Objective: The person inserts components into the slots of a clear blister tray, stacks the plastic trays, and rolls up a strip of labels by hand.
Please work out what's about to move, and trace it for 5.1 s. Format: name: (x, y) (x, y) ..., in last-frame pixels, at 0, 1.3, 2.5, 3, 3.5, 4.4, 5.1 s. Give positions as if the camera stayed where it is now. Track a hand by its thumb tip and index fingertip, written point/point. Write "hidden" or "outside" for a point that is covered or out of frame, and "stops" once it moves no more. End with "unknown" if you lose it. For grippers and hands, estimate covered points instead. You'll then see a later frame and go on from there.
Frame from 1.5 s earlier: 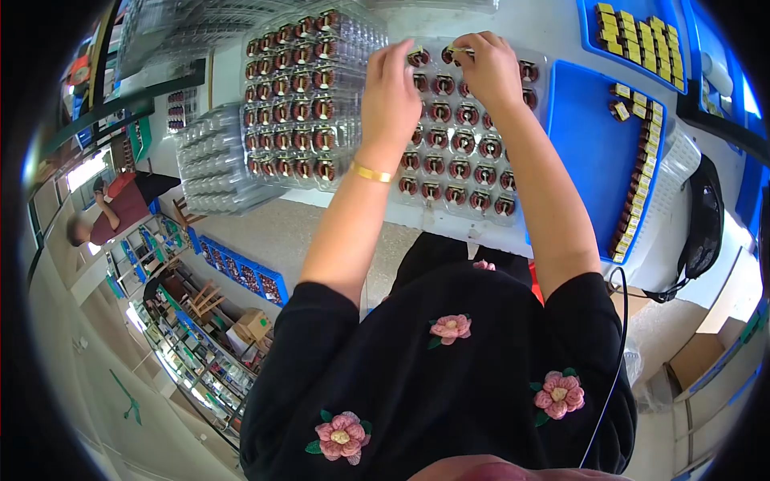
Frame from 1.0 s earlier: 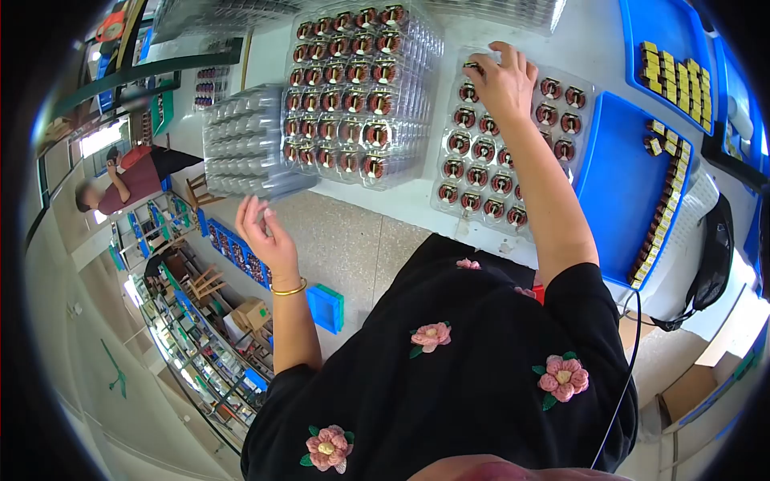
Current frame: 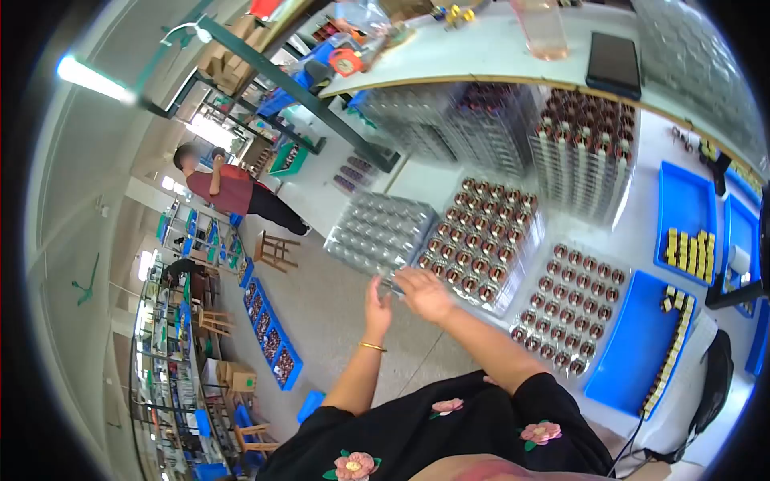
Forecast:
clear blister tray: (375, 234) (378, 233) (567, 323) (569, 305) stops
copper coil with yellow tape: hidden hidden hidden hidden hidden (669, 308) (584, 353)
copper coil with yellow tape: hidden hidden hidden hidden hidden (682, 329) (633, 324)
left hand: (389, 295)/(378, 276) (401, 295)/(389, 279) (531, 327)/(526, 296) (527, 309)/(524, 287) (580, 356)/(589, 344) (665, 312)/(674, 304) (588, 358)/(588, 346)
right hand: (404, 296)/(399, 279) (390, 288)/(391, 280) (580, 384)/(601, 374) (581, 354)/(591, 340) (647, 394)/(662, 387) (681, 326)/(685, 320) (636, 329)/(640, 323)

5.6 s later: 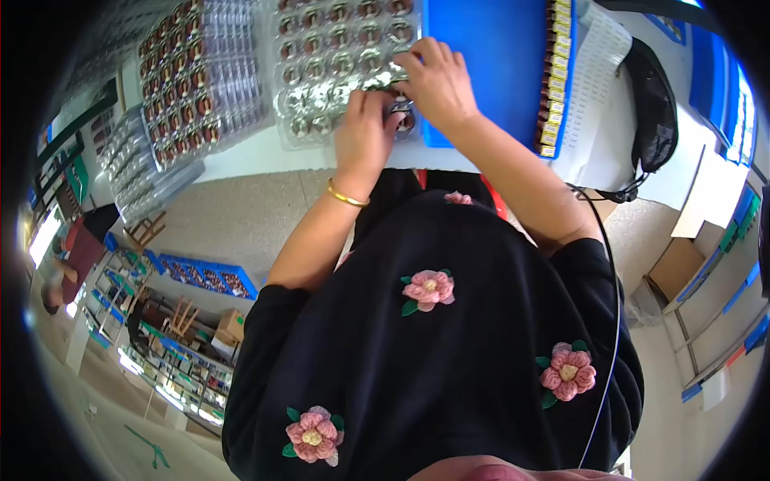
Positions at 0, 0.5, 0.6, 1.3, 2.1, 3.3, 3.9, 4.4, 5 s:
copper coil with yellow tape: hidden hidden hidden (363, 41) (399, 60) stops
copper coil with yellow tape: hidden hidden hidden hidden hidden (329, 115) (353, 117) (345, 124) (345, 124)
copper coil with yellow tape: hidden hidden hidden hidden (546, 150) (504, 135) (373, 122) stops
copper coil with yellow tape: hidden hidden hidden hidden hidden hidden hidden (549, 122) (367, 116)
copper coil with yellow tape: hidden hidden hidden hidden hidden hidden hidden (554, 118) (515, 116)
left hand: (396, 116)/(390, 100) outside outside (364, 46)/(358, 32) (502, 109)/(504, 96) (326, 122)/(322, 111) (363, 109)/(363, 93) (538, 140)/(555, 134) (367, 123)/(363, 109)
right hand: (404, 80)/(401, 67) outside outside (404, 21)/(410, 15) (574, 155)/(577, 147) (505, 143)/(515, 138) (408, 120)/(406, 106) (571, 141)/(562, 122) (513, 123)/(523, 119)

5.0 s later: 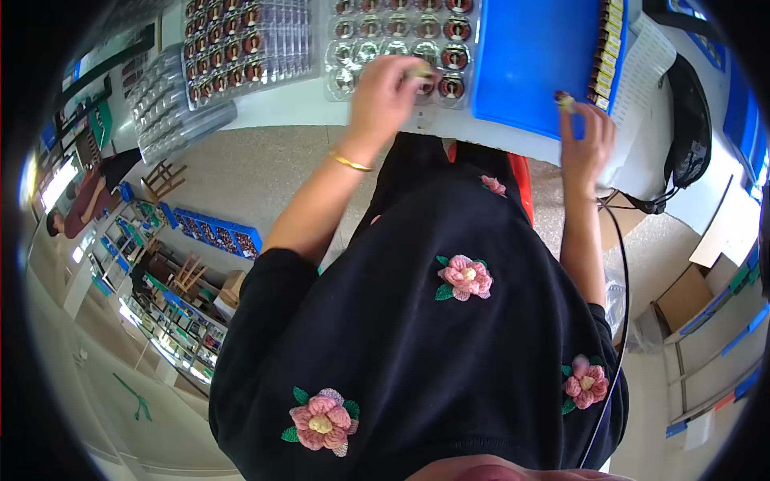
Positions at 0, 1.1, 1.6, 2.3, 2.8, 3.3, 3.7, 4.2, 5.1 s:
copper coil with yellow tape: (420, 75) (342, 81) stops
copper coil with yellow tape: (564, 101) (365, 82) stops
copper coil with yellow tape: hidden (604, 102) (555, 80) (463, 55) (424, 55) stops
copper coil with yellow tape: hidden hidden hidden hidden hidden (609, 74) (610, 76) (529, 54) (360, 53)
left hand: (420, 80)/(419, 66) (566, 99)/(587, 94) (596, 111)/(598, 109) (390, 55)/(391, 39) (425, 37)/(426, 18) (599, 90)/(609, 82) (601, 86)/(604, 79) (599, 97)/(598, 92) (327, 54)/(329, 38)
right hand: (561, 108)/(572, 104) (618, 122)/(614, 101) (612, 105)/(609, 94) (462, 62)/(474, 54) (459, 48)/(466, 33) (617, 99)/(613, 80) (620, 93)/(616, 81) (616, 83)/(616, 73) (360, 51)/(358, 41)

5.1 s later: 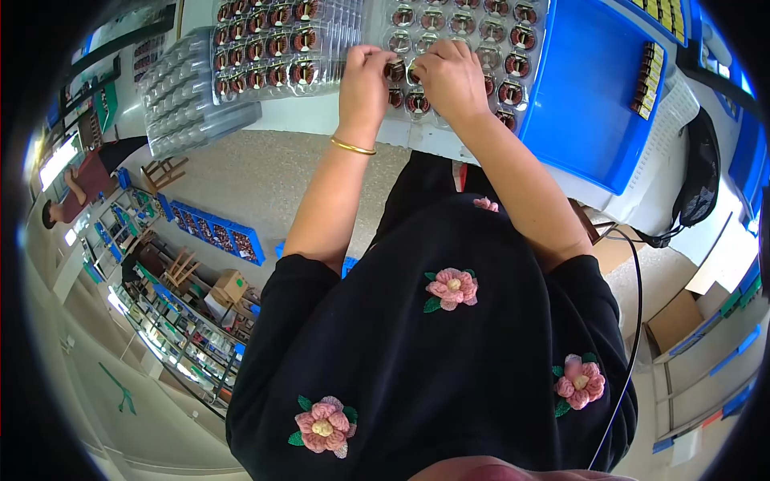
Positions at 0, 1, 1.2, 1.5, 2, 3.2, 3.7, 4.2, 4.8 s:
copper coil with yellow tape: hidden hidden hidden hidden (475, 37) (457, 49) stops
copper coil with yellow tape: hidden hidden hidden (646, 104) (603, 81) (490, 57) stops
copper coil with yellow tape: hidden hidden hidden hidden hidden hidden (529, 37) (400, 38) (399, 40)
copper coil with yellow tape: hidden hidden hidden hidden hidden (656, 89) (648, 84) (427, 37) (427, 41)
left hand: (382, 68)/(388, 50) (645, 121)/(642, 111) (643, 123)/(642, 115) (640, 128)/(643, 120) (483, 44)/(475, 32) (646, 107)/(654, 104) (533, 41)/(530, 27) (395, 34)/(399, 23) (467, 24)/(471, 10)
right hand: (419, 71)/(418, 60) (658, 123)/(656, 110) (655, 121)/(652, 109) (652, 118)/(652, 110) (604, 87)/(613, 85) (666, 105)/(661, 88) (646, 86)/(656, 87) (427, 42)/(433, 29) (631, 69)/(640, 62)

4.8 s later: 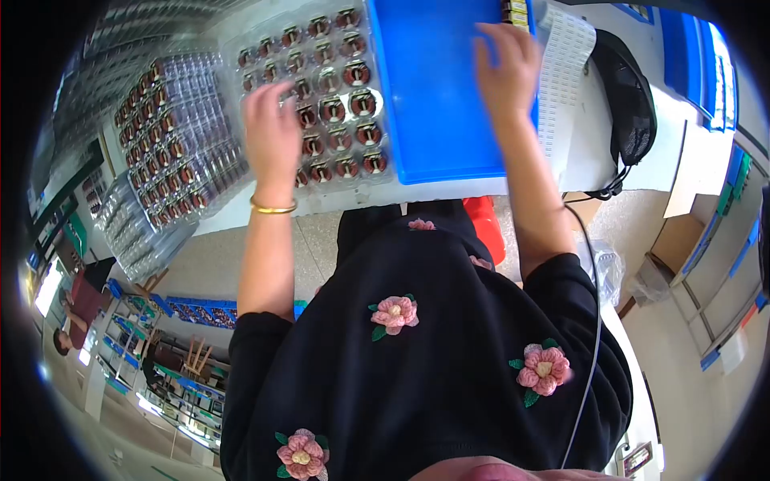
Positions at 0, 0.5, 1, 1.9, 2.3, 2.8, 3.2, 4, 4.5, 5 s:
copper coil with yellow tape: hidden (520, 17) (494, 15) (298, 87) (297, 89) (297, 89) hidden hidden hidden hidden
copper coil with yellow tape: hidden (517, 38) (521, 62) (327, 81) hidden hidden hidden hidden hidden hidden
copper coil with yellow tape: hidden hidden (512, 8) (506, 5) (505, 11) (492, 10) (293, 119) (237, 117) (251, 113) hidden
copper coil with yellow tape: hidden hidden outside outside (507, 5) (497, 6) (313, 113) (274, 99) (274, 99) hidden
left hand: (291, 100)/(288, 84) (517, 28)/(525, 17) (491, 20)/(490, 7) (292, 84)/(287, 70) (369, 60)/(371, 46) (360, 80)/(360, 65) (279, 105)/(294, 86) (241, 112)/(237, 108) (256, 110)/(249, 102) (392, 170)/(390, 144)
right hand: (477, 40)/(481, 29) (522, 45)/(529, 44) (522, 72)/(534, 71) (498, 15)/outside (501, 15)/outside (485, 15)/outside (303, 113)/(298, 95) (281, 100)/(274, 87) (447, 192)/(445, 207) (473, 161)/(459, 174)

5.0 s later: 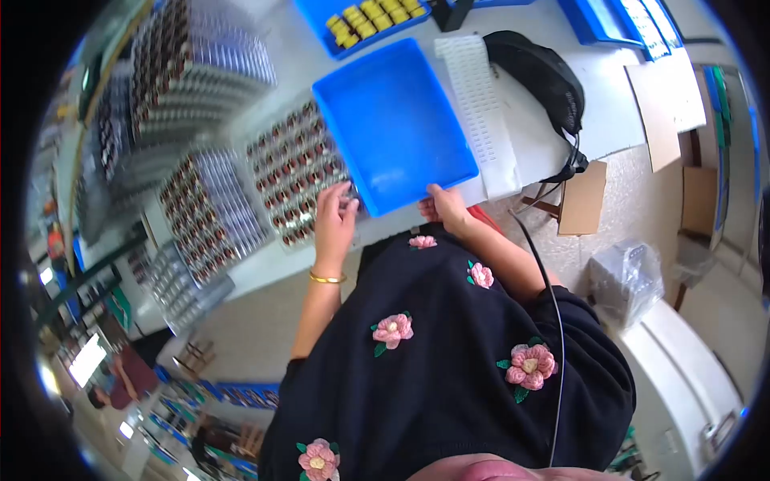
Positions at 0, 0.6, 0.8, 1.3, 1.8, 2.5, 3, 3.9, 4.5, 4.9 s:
blue plastic tray: (393, 126) (549, 101) (606, 87) outside outside outside stops
black smartphone: hidden hidden hidden hidden (85, 76) (89, 68) hidden (74, 98) hidden hidden
left hand: (355, 202)/(348, 184) (509, 158)/(496, 121) (542, 156)/(535, 121) (385, 194)/(382, 189) (370, 175)/(366, 169) (96, 92)/(84, 90) (98, 74)/(84, 77) (95, 85)/(62, 135) unknown
right hand: (429, 185)/(422, 200) (508, 191)/(504, 172) (580, 164)/(570, 151) (646, 40)/(634, 39) (624, 31)/(613, 39) (561, 77)/(560, 63) (545, 88)/(540, 77) (534, 100)/(526, 93) (536, 107)/(527, 99) (522, 88)/(513, 81)

